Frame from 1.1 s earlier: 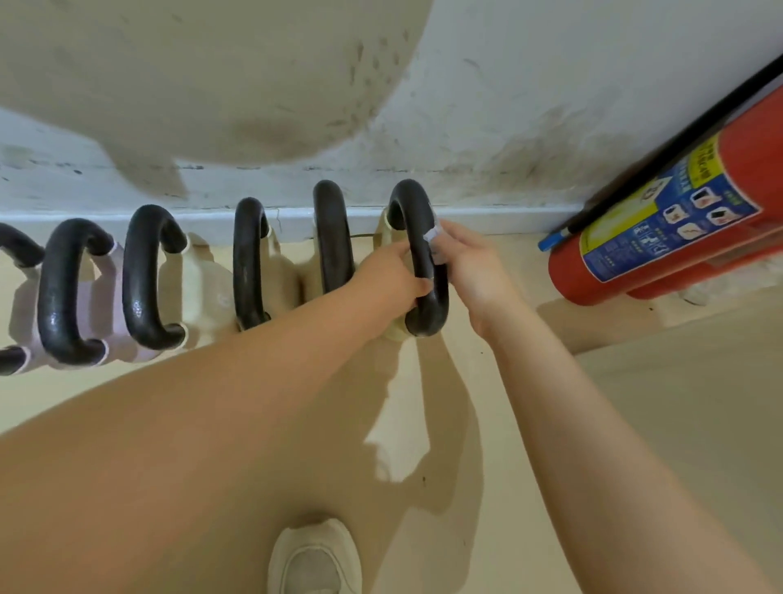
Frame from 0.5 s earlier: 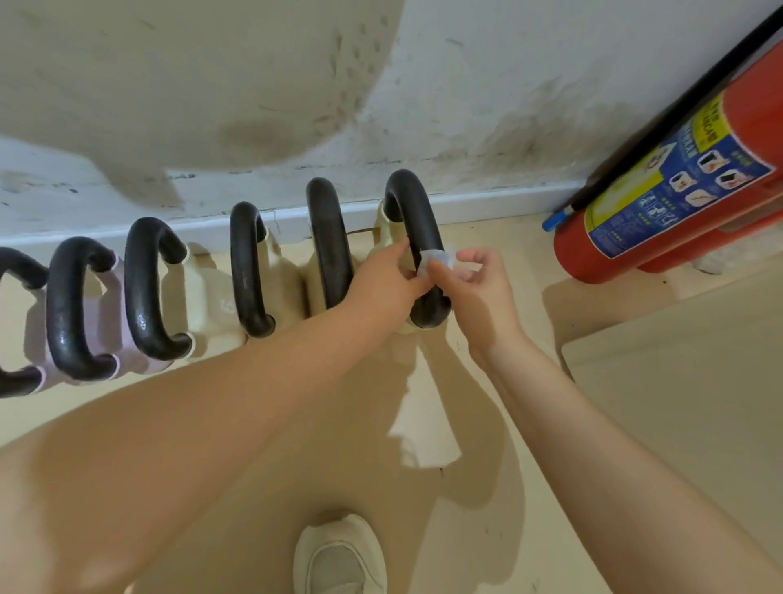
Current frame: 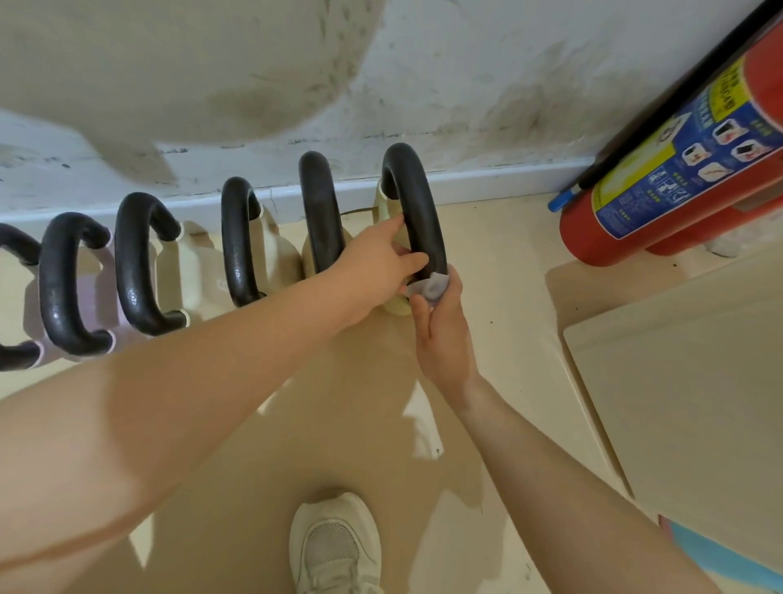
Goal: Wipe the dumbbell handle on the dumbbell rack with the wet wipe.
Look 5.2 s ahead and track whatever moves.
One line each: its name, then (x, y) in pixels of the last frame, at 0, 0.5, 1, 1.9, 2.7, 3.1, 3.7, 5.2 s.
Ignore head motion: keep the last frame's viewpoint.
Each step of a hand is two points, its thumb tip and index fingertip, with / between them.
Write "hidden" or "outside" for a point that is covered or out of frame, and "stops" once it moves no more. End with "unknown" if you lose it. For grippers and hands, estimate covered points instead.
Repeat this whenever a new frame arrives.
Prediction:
small white wet wipe: (428, 287) (411, 218) (406, 196) (398, 161) (408, 184) (417, 206) (423, 297) (410, 262)
left hand: (429, 253)/(414, 209) (411, 194)/(414, 208) (373, 192)/(391, 176) (436, 237)/(418, 239) (440, 242)/(423, 241) (388, 208)/(396, 223) (440, 214)/(426, 212) (355, 187)/(396, 236)
right hand: (413, 288)/(431, 260) (416, 231)/(408, 192) (397, 245)/(416, 255) (390, 157)/(382, 168) (388, 180)/(393, 214) (387, 224)/(396, 237) (399, 287)/(416, 269) (399, 253)/(388, 211)

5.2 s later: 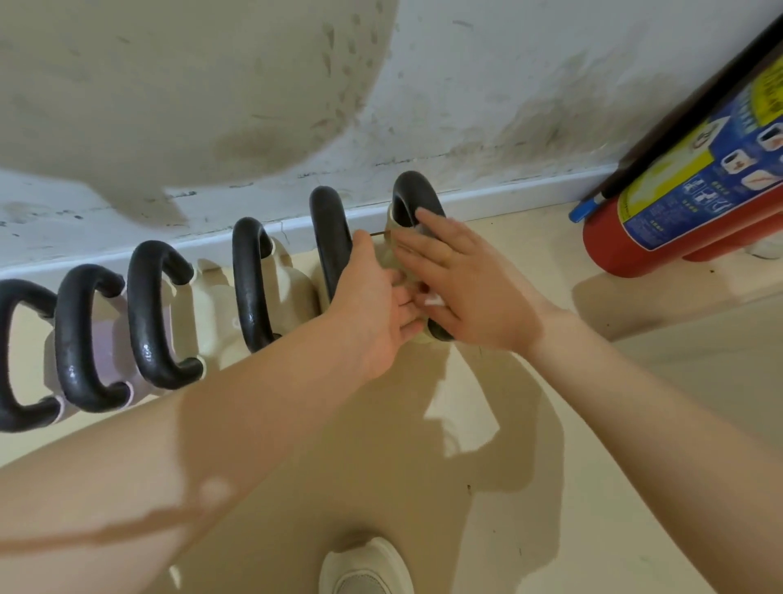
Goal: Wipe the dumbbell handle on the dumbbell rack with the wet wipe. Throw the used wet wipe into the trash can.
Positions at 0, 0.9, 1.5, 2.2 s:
small white wet wipe: (431, 298) (491, 311) outside hidden
left hand: (369, 226)/(414, 268) (436, 279)/(445, 287) outside outside
right hand: (419, 290)/(404, 244) (509, 307)/(497, 262) outside unknown

